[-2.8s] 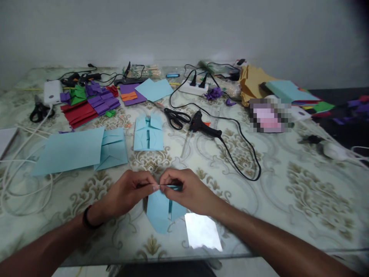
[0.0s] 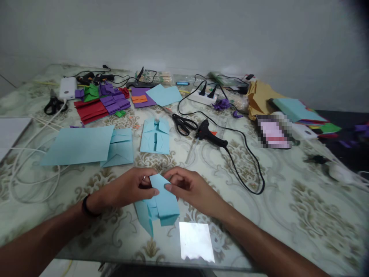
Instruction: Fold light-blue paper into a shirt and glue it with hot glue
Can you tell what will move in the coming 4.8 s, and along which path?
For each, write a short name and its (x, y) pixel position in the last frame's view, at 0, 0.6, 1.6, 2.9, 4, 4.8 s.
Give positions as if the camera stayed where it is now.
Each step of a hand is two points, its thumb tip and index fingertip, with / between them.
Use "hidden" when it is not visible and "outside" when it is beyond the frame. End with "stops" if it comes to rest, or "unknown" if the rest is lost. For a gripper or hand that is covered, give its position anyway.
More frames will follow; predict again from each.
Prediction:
folded light-blue paper shirt: (158, 203) (162, 204) (160, 212) (154, 218) (160, 195) (156, 193)
left hand: (159, 192)/(153, 189) (159, 189)/(160, 190) (163, 194)/(155, 200) (161, 200)/(157, 199) (161, 186)/(148, 191) (161, 187)/(159, 171)
right hand: (163, 185)/(164, 181) (170, 181)/(167, 186) (164, 190)/(166, 195) (168, 201)/(169, 200) (172, 180)/(168, 176) (164, 186)/(161, 175)

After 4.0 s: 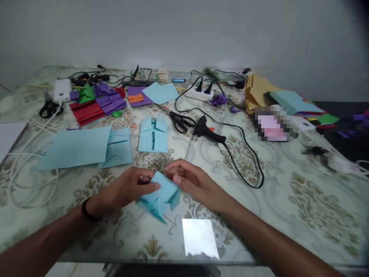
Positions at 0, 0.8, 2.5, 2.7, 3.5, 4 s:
folded light-blue paper shirt: (159, 194) (156, 193) (154, 203) (156, 199) stops
black hot glue gun: (203, 129) (203, 129) (230, 129) (224, 144) (181, 179) (179, 180)
left hand: (160, 186)/(148, 191) (161, 186)/(158, 170) (142, 185)/(157, 185) (149, 178)/(160, 175) (153, 179)/(156, 168) (152, 179)/(156, 169)
right hand: (171, 179)/(166, 175) (163, 186)/(160, 174) (211, 140)/(214, 142) (205, 151)/(205, 155) (172, 183)/(184, 186) (172, 183)/(181, 186)

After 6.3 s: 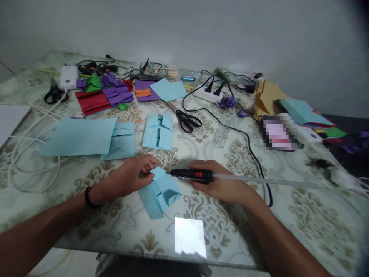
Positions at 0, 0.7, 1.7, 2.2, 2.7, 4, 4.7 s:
black hot glue gun: (194, 175) (207, 152) (195, 150) stops
left hand: (153, 175)/(158, 168) (157, 176)/(158, 169) (160, 185)/(162, 191) (159, 193)/(157, 196) (159, 203)/(162, 199) (160, 203)/(159, 200) (156, 189)/(159, 180)
right hand: (191, 180)/(199, 182) (199, 156)/(205, 158) (183, 183)/(166, 184) (179, 187)/(165, 190) (178, 192)/(165, 194) (180, 181)/(165, 180) (172, 190)/(163, 188)

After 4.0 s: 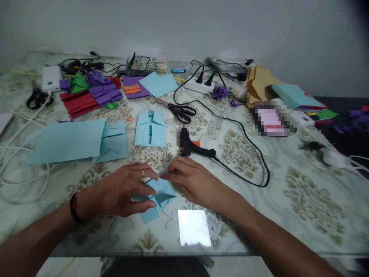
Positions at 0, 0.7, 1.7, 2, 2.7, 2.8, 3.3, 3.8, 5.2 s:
folded light-blue paper shirt: (156, 197) (153, 195) (155, 196) (156, 191) (157, 206) (156, 208) (156, 202) (156, 201) (150, 171)
left hand: (155, 202)/(155, 199) (151, 188)/(154, 178) (152, 187)/(150, 188) (154, 188)/(154, 182) (159, 191)/(137, 200) (160, 200)/(139, 202) (157, 196)/(139, 198) (158, 194)/(140, 198) (143, 170)/(146, 171)
right hand: (175, 178)/(160, 178) (167, 187)/(158, 186) (163, 190)/(154, 179) (163, 189)/(164, 188) (160, 187)/(174, 200) (158, 189)/(171, 201) (159, 192)/(173, 199) (158, 193)/(170, 200) (198, 151)/(194, 144)

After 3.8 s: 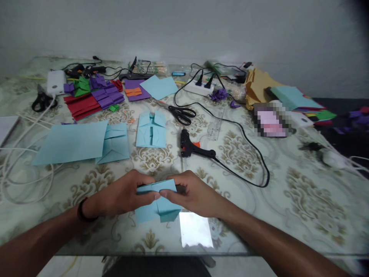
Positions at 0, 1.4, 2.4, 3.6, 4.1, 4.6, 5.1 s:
folded light-blue paper shirt: (158, 201) (152, 171) (150, 162) (152, 164) stops
black hot glue gun: (189, 146) (193, 146) (181, 176) (178, 178) (182, 175) (183, 170) (184, 167)
left hand: (159, 194)/(142, 198) (145, 170)/(148, 172) (141, 168)/(151, 167) (142, 168)/(153, 169) (140, 168)/(153, 168) stops
right hand: (160, 193)/(171, 200) (199, 152)/(195, 145) (174, 177)/(182, 183) (172, 180)/(178, 183) (177, 177)/(185, 182) (178, 172)/(187, 177) (180, 169)/(187, 174)

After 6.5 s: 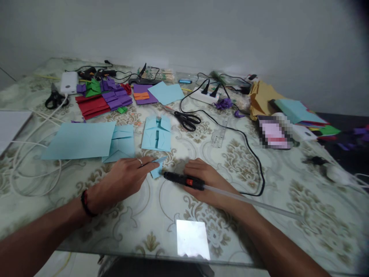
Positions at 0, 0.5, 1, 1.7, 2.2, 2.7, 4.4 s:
folded light-blue paper shirt: (157, 167) (156, 166) (156, 166) (156, 162) (163, 170) (165, 177) (159, 190)
black hot glue gun: (187, 181) (187, 181) (187, 176) (199, 149) stops
left hand: (143, 168)/(159, 165) (143, 166)/(158, 164) (144, 166)/(158, 162) (144, 162)/(156, 159) (154, 174)/(162, 165) (158, 182)/(168, 171) (164, 185)/(160, 187)
right hand: (182, 182)/(193, 187) (183, 182)/(192, 187) (183, 179)/(189, 183) (207, 155)/(203, 144) (175, 186)/(178, 180) (172, 180)/(175, 180) (167, 180)/(180, 193)

